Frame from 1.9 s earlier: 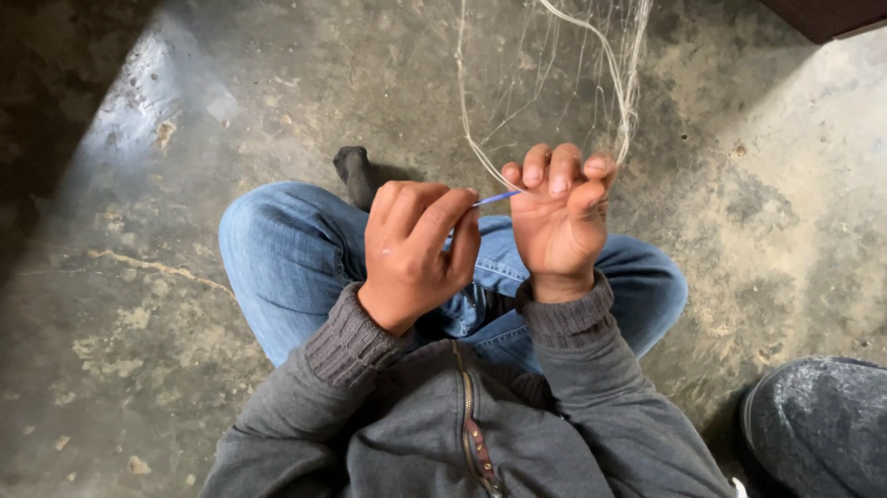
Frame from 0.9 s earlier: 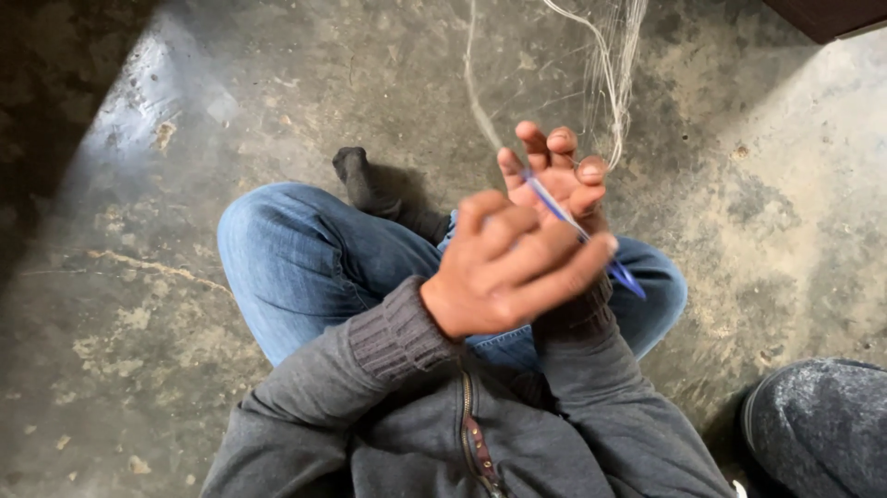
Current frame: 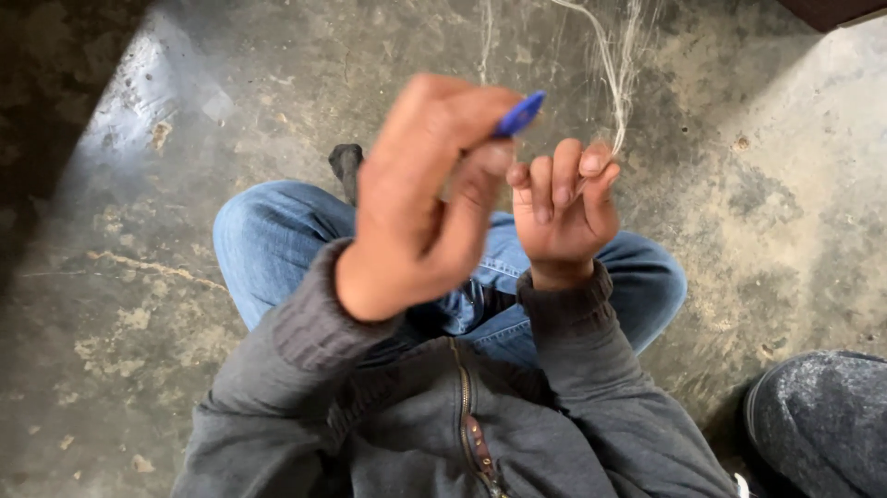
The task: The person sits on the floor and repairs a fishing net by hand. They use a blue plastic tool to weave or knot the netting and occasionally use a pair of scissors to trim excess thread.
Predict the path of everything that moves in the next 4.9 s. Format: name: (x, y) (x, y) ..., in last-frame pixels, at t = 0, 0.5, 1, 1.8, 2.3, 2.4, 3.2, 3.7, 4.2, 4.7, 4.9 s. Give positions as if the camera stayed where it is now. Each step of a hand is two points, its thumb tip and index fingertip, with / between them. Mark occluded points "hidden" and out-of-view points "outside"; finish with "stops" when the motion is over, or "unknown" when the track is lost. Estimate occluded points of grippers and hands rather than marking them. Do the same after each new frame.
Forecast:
blue plastic netting needle: (496, 133) (458, 193) (542, 318) (578, 242) (515, 112) (528, 126) (606, 304) (579, 264) (577, 271) (498, 160) (524, 179)
clear fishing net with white cord: (571, 72) (609, 69) (605, 63) (598, 66) (592, 68) (594, 69) (592, 72) (600, 76) (583, 79) (575, 79) (563, 79)
left hand: (501, 155)/(524, 115) (466, 191)/(494, 183) (560, 315)/(575, 308) (580, 233)/(620, 228) (520, 107)/(527, 108) (537, 114)/(537, 121) (615, 312)/(635, 314) (592, 258)/(607, 263) (587, 265)/(586, 271) (503, 162)/(527, 149) (514, 182)/(535, 162)
right hand: (611, 168)/(589, 174) (648, 162)/(632, 149) (638, 160)/(645, 138) (650, 163)/(655, 131) (632, 167)/(629, 145) (631, 166)/(629, 145) (630, 165)/(634, 152) (645, 163)/(642, 153) (619, 189)/(617, 162) (595, 191)/(600, 175) (620, 183)/(593, 174)

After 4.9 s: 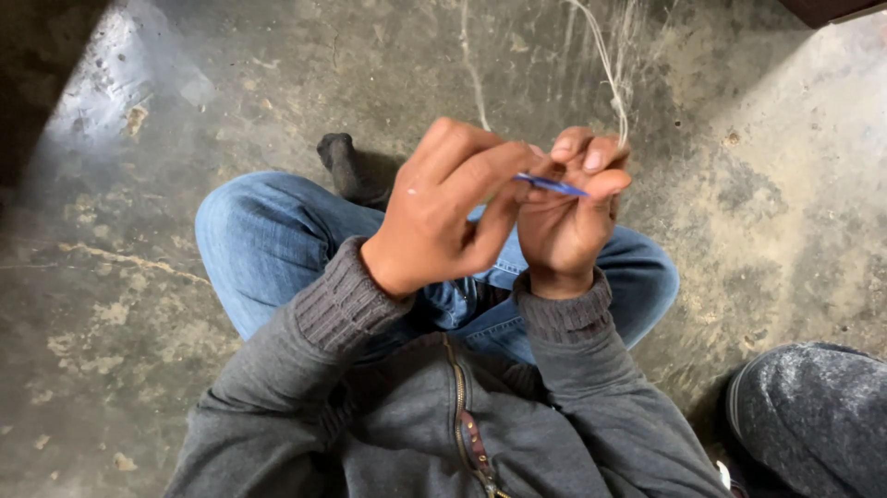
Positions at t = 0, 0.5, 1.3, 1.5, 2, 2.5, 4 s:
blue plastic netting needle: (521, 177) (582, 243) (548, 295) (545, 297) (569, 304) (624, 264) (594, 330)
clear fishing net with white cord: (561, 72) (558, 76) (561, 78) (559, 78) (548, 72) (548, 77) (542, 79)
left hand: (510, 180)/(533, 159) (595, 243)/(610, 261) (550, 308)/(567, 302) (547, 309)/(564, 305) (569, 307)/(589, 307) (613, 247)/(634, 244) (595, 353)/(608, 351)
right hand: (617, 181)/(589, 171) (583, 191)/(592, 187) (612, 171)/(599, 171) (607, 172)/(598, 170) (555, 168)/(585, 158) (560, 158)/(575, 157) (549, 155)/(569, 158)

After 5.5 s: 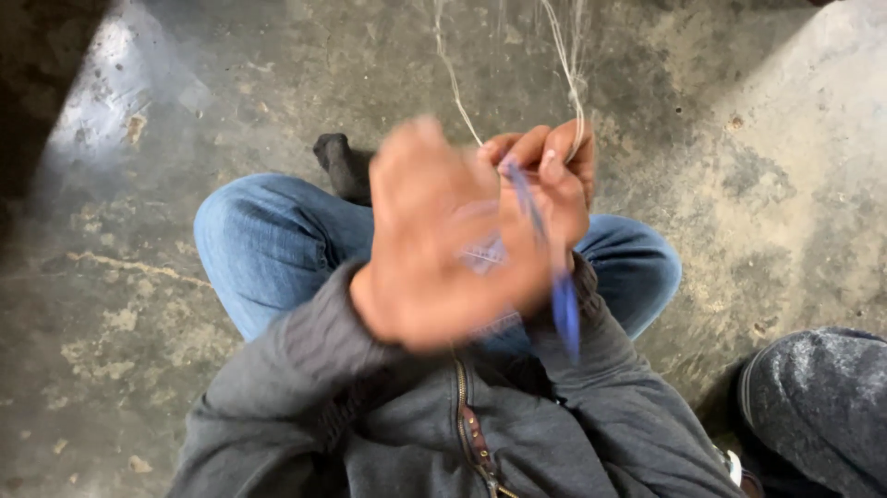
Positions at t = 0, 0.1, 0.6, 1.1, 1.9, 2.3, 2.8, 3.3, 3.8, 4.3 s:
blue plastic netting needle: (552, 256) (542, 337) (462, 250) (481, 213) (528, 230) (599, 270) (437, 135) (460, 118) (543, 169) (587, 385)
clear fishing net with white cord: (520, 72) (522, 71) (542, 72) (532, 75) (524, 73) (523, 72) (529, 72) (539, 69) (525, 66) (526, 76)
left hand: (544, 242)/(544, 248) (530, 362)/(554, 352) (470, 247)/(480, 233) (484, 215)/(491, 198) (535, 235)/(557, 244) (619, 274)/(638, 277) (455, 139)/(431, 124) (456, 105)/(468, 101) (535, 172)/(554, 154) (592, 391)/(615, 383)
right hand: (543, 161)/(550, 163) (550, 158)/(548, 161) (598, 155)/(584, 134) (572, 178)/(558, 165) (544, 208)/(536, 197) (552, 187)/(538, 184) (570, 166)/(553, 170) (587, 176)/(561, 181) (571, 180)/(554, 185) (576, 175)/(558, 172)

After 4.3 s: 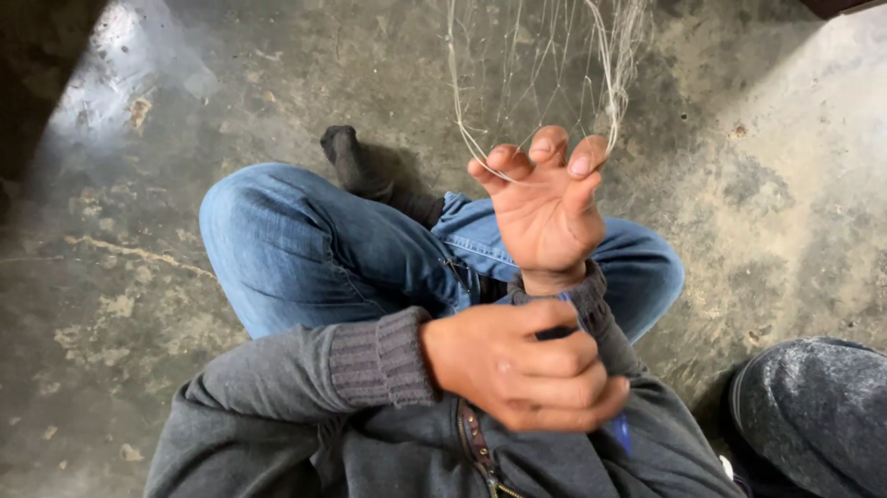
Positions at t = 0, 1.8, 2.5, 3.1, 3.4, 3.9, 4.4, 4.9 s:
blue plastic netting needle: (596, 387) (555, 211) (504, 246) (491, 310) (528, 332) (488, 176) (525, 190) (291, 377)
left hand: (602, 393)/(624, 387) (566, 211)/(580, 186) (510, 259)/(520, 260) (536, 304)/(562, 296) (555, 334)/(578, 311) (499, 188)/(518, 171) (522, 199)/(542, 166) (329, 367)/(388, 312)
right hand: (591, 178)/(574, 175) (564, 191)/(563, 165) (587, 184)/(580, 175) (588, 195)/(574, 204) (538, 233)/(553, 212) (590, 175)/(571, 207) (575, 185)/(553, 207) (570, 166)/(553, 184)

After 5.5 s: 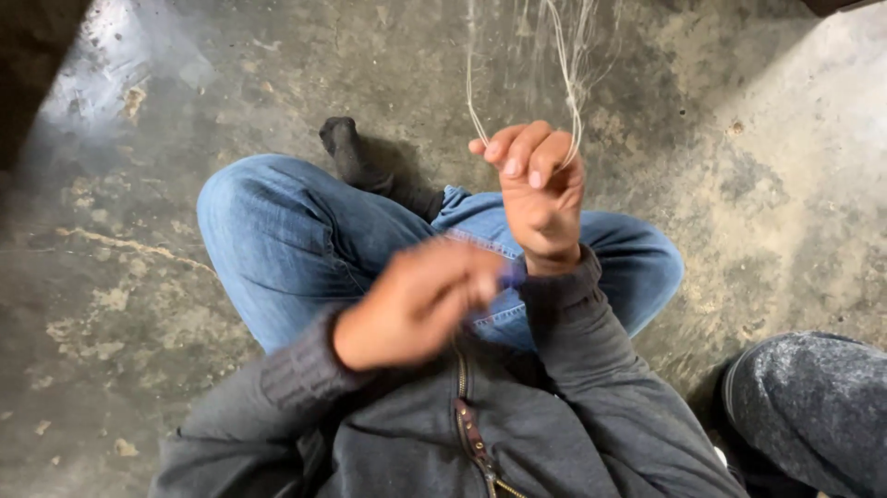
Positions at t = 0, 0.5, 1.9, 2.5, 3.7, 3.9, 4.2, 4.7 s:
blue plastic netting needle: (478, 286) (491, 184) (471, 235) (448, 228) (568, 449) stops
clear fishing net with white cord: (531, 72) (536, 77) (544, 76) (541, 67) (544, 65) (547, 62) (546, 68) (536, 66)
metal nail clipper: hidden hidden hidden hidden hidden hidden (469, 201) (505, 188)
left hand: (487, 286)/(507, 282) (498, 170)/(511, 174) (494, 246)/(511, 210) (464, 231)/(467, 205) (454, 274)/(460, 270) (458, 271)/(461, 266) (471, 228)/(462, 190) (514, 194)/(511, 152)
right hand: (539, 227)/(539, 187) (571, 205)/(547, 204) (569, 185)/(564, 182) (545, 181)/(577, 168) (569, 186)/(569, 168) (579, 181)/(568, 165) (574, 162)/(566, 162) (553, 158)/(553, 162)

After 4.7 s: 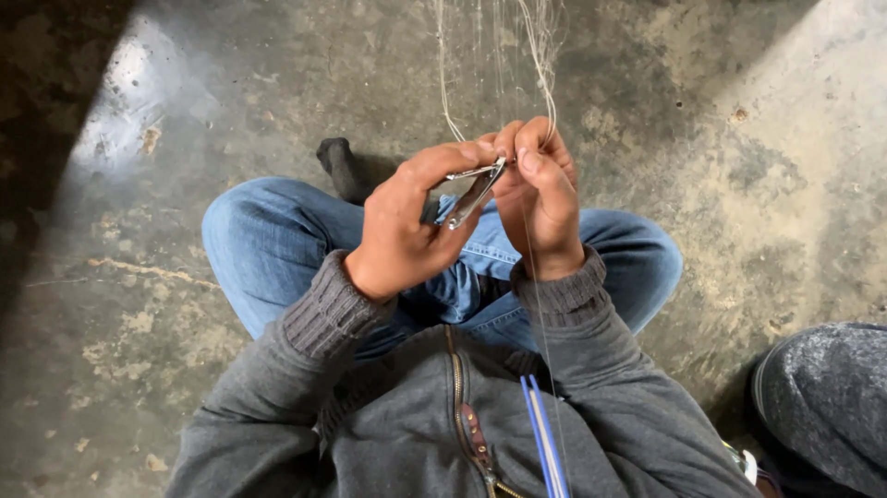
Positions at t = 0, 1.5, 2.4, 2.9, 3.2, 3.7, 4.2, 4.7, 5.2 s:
blue plastic netting needle: (545, 443) (545, 443) (347, 94) (192, 67) (182, 94) (212, 48) (354, 139) (482, 221) (417, 49)
clear fishing net with white cord: (499, 72) (547, 37) outside outside outside outside outside outside outside
metal nail clipper: (474, 190) hidden hidden hidden hidden hidden hidden (500, 219) (391, 7)
left hand: (485, 195)/(474, 155) (455, 266)/(461, 259) (341, 89)/(368, 84) (153, 51)/(168, 44) (136, 79)/(146, 65) (238, 48)/(237, 50) (462, 275)/(462, 276) (484, 234)/(490, 227) (384, 22)/(421, 26)
right hand: (524, 157)/(527, 162) (612, 112)/(589, 124) (514, 83)/(511, 68) outside (597, 38)/outside (622, 31)/(628, 8) (602, 37)/outside (702, 40)/(715, 23) (592, 44)/(606, 34)

